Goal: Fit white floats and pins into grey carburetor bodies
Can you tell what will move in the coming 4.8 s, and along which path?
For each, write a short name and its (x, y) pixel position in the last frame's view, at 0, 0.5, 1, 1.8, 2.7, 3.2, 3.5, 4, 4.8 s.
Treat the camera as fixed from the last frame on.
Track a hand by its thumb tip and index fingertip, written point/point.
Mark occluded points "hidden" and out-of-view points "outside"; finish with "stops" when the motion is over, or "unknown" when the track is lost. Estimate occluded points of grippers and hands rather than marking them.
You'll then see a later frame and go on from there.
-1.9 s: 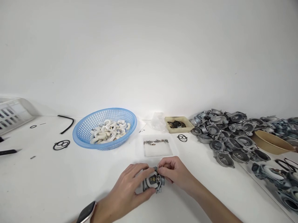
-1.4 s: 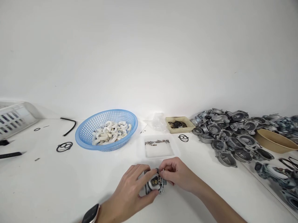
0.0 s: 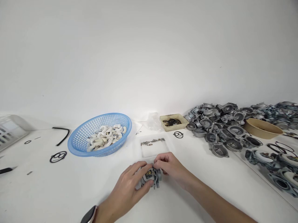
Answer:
small metal float pin: (153, 166) (155, 163) (152, 183) (152, 184) (154, 162) (153, 164) (154, 166) (155, 167) hidden
left hand: (150, 179)/(153, 166) (149, 175)/(151, 162) (149, 189)/(152, 180) (148, 188)/(153, 185) (150, 175)/(150, 164) (150, 177)/(151, 165) (150, 180)/(152, 167) (150, 180)/(151, 167) (149, 177)/(149, 166)
right hand: (155, 165)/(157, 168) (155, 162)/(159, 165) (155, 187)/(155, 191) (153, 191)/(156, 181) (154, 160)/(155, 160) (153, 161)/(154, 162) (154, 164)/(153, 165) (155, 166)/(152, 166) (155, 167)/(151, 169)

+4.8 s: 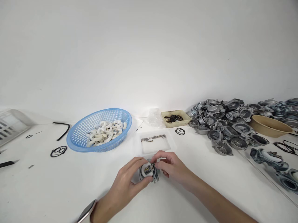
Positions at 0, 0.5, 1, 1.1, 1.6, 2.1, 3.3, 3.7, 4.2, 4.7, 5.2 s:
grey carburetor body with white float: (148, 171) (148, 169) (148, 170) (148, 169) (148, 170) (148, 170) (148, 172) (148, 174) (149, 181) stops
left hand: (149, 174)/(149, 163) (149, 178)/(149, 159) (147, 178)/(149, 160) (148, 178)/(150, 160) (148, 179)/(151, 160) (148, 178)/(149, 161) (148, 182)/(150, 162) (148, 184)/(151, 164) (147, 190)/(150, 170) (147, 186)/(148, 165) (146, 188)/(149, 167)
right hand: (155, 164)/(151, 166) (157, 163)/(152, 161) (158, 174)/(148, 165) (157, 172)/(148, 162) (158, 176)/(147, 161) (158, 176)/(149, 165) (159, 177)/(149, 162) (159, 183)/(147, 166) (161, 183)/(147, 171) (161, 182)/(146, 171) (161, 180)/(147, 168)

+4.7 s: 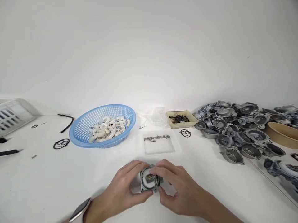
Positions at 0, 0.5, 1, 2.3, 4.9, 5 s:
left hand: (149, 189)/(151, 167) (148, 191)/(151, 169) (148, 190)/(151, 170) (149, 191)/(152, 170) (143, 175)/(148, 160) (143, 176)/(149, 161)

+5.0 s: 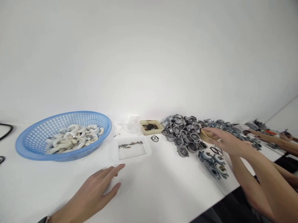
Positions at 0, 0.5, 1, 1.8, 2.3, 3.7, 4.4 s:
left hand: (117, 181)/(124, 165) (113, 185)/(112, 186) (114, 184)/(110, 188) (119, 191)/(109, 188) (121, 196)/(108, 193) (111, 185)/(109, 191) (110, 183)/(110, 188)
right hand: (207, 139)/(202, 131) (134, 168)/(128, 173) (135, 181)/(131, 188) (134, 179)/(132, 187) (133, 184)/(134, 188) (137, 181)/(134, 187) (135, 182)/(135, 188)

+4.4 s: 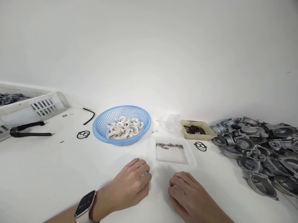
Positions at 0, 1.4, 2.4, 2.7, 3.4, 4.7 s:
right hand: (174, 192)/(173, 199) (173, 193)/(173, 201) (175, 193)/(170, 198) (174, 193)/(172, 198) (175, 193)/(172, 198) (177, 192)/(162, 179)

